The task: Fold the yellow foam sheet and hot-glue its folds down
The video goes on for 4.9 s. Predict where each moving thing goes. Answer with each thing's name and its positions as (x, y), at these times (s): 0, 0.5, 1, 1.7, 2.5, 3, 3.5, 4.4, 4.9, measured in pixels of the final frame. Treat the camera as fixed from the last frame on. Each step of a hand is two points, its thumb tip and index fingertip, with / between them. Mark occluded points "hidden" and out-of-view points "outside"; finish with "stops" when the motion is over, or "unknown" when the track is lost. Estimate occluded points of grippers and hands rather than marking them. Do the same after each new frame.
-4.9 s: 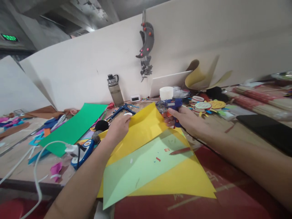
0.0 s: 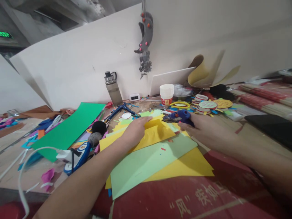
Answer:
yellow foam sheet: (144, 136) (143, 136) (142, 132) (140, 138) (138, 147) (137, 148) (133, 148) stops
blue hot glue gun: (182, 116) (178, 118) (180, 117) (176, 119) (175, 120) (176, 116) (172, 111) (140, 113) (141, 115)
left hand: (141, 125)/(152, 118) (146, 129)/(147, 124) (139, 119)/(142, 118) unknown
right hand: (179, 123)/(180, 123) (175, 124)/(176, 123) (176, 122)/(178, 123) (174, 123)/(174, 122) (172, 124)/(171, 123) (174, 120)/(175, 122) (164, 111)/(160, 112) (146, 100)/(147, 107) (144, 103)/(145, 100)

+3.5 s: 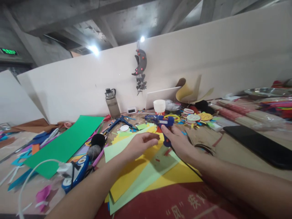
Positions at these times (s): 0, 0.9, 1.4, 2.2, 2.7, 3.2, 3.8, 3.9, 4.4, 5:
blue hot glue gun: (164, 124) (138, 126) (138, 127) (141, 126) (141, 127) (143, 127) (140, 125) stops
long translucent glue stick: hidden (138, 111) (140, 113) (143, 103) (141, 116) (142, 105) (203, 92) (201, 93) stops
left hand: (159, 140)/(161, 138) (150, 135)/(149, 135) (150, 137)/(150, 137) (154, 139)/(154, 136) (154, 139)/(152, 137) (155, 140)/(154, 136) (152, 135)/(152, 134) (152, 135)/(151, 133) (152, 135)/(152, 134) (153, 136)/(154, 135)
right hand: (158, 124)/(155, 125) (142, 114)/(144, 120) (141, 116)/(142, 113) (139, 97)/(139, 97) (138, 115)/(139, 112) (139, 100)/(139, 97) (204, 85)/(199, 91) (202, 87)/(198, 91) (202, 85)/(197, 92) (204, 88)/(198, 91)

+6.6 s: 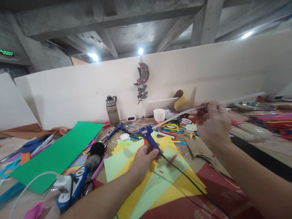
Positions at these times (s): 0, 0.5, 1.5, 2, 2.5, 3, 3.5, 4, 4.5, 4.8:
long translucent glue stick: (206, 106) (207, 106) (206, 106) (205, 107) (204, 108) (201, 110) (202, 111) (203, 114) (201, 116) (199, 118)
left hand: (160, 149)/(159, 146) (160, 148)/(159, 146) (159, 147)/(159, 146) (157, 146)/(158, 145) (158, 146)/(158, 146) (162, 150)/(161, 149) (164, 152)/(162, 152) stops
right hand: (210, 102)/(204, 105) (210, 102)/(204, 104) (208, 100)/(204, 105) (207, 102)/(203, 106) (205, 103)/(203, 106) (181, 111)/(181, 114) (173, 117)/(173, 119) (167, 121)/(168, 123) (167, 121)/(169, 124) (167, 121)/(168, 126)

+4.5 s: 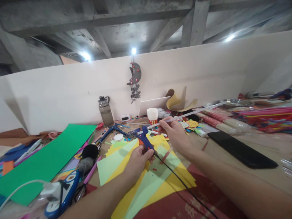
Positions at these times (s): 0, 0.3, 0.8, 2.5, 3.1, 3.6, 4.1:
yellow foam sheet: (126, 174) (126, 174) (126, 174) (126, 169) (126, 172) (121, 167) (121, 167)
blue hot glue gun: (143, 136) (144, 136) (144, 135) (161, 134) (159, 134) (152, 131) (167, 136)
long translucent glue stick: (189, 114) (187, 116) (181, 130) (196, 119) (199, 127) (213, 142) (207, 133)
left hand: (155, 148)/(154, 150) (156, 149)/(154, 150) (157, 150)/(154, 152) (133, 151)/(131, 149) (140, 139)/(138, 136) (190, 141)/(192, 139) (181, 136)/(179, 121)
right hand: (158, 120)/(161, 123) (159, 120)/(160, 125) (143, 144)/(145, 145) (162, 140)/(161, 140) (160, 141)/(158, 140) (155, 134)/(152, 137) (164, 139)/(160, 141)

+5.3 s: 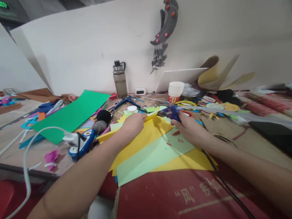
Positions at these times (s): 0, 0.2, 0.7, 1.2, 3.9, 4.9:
blue hot glue gun: (172, 113) (172, 113) (171, 114) (174, 115) (178, 116) (169, 115)
long translucent glue stick: (224, 112) (223, 111) (225, 113) (228, 109) (235, 98) (225, 105)
right hand: (171, 120)/(171, 120) (171, 120)/(172, 120) (170, 121)/(169, 119) (175, 121)/(175, 121) (179, 121)/(178, 122) (170, 120)/(169, 120)

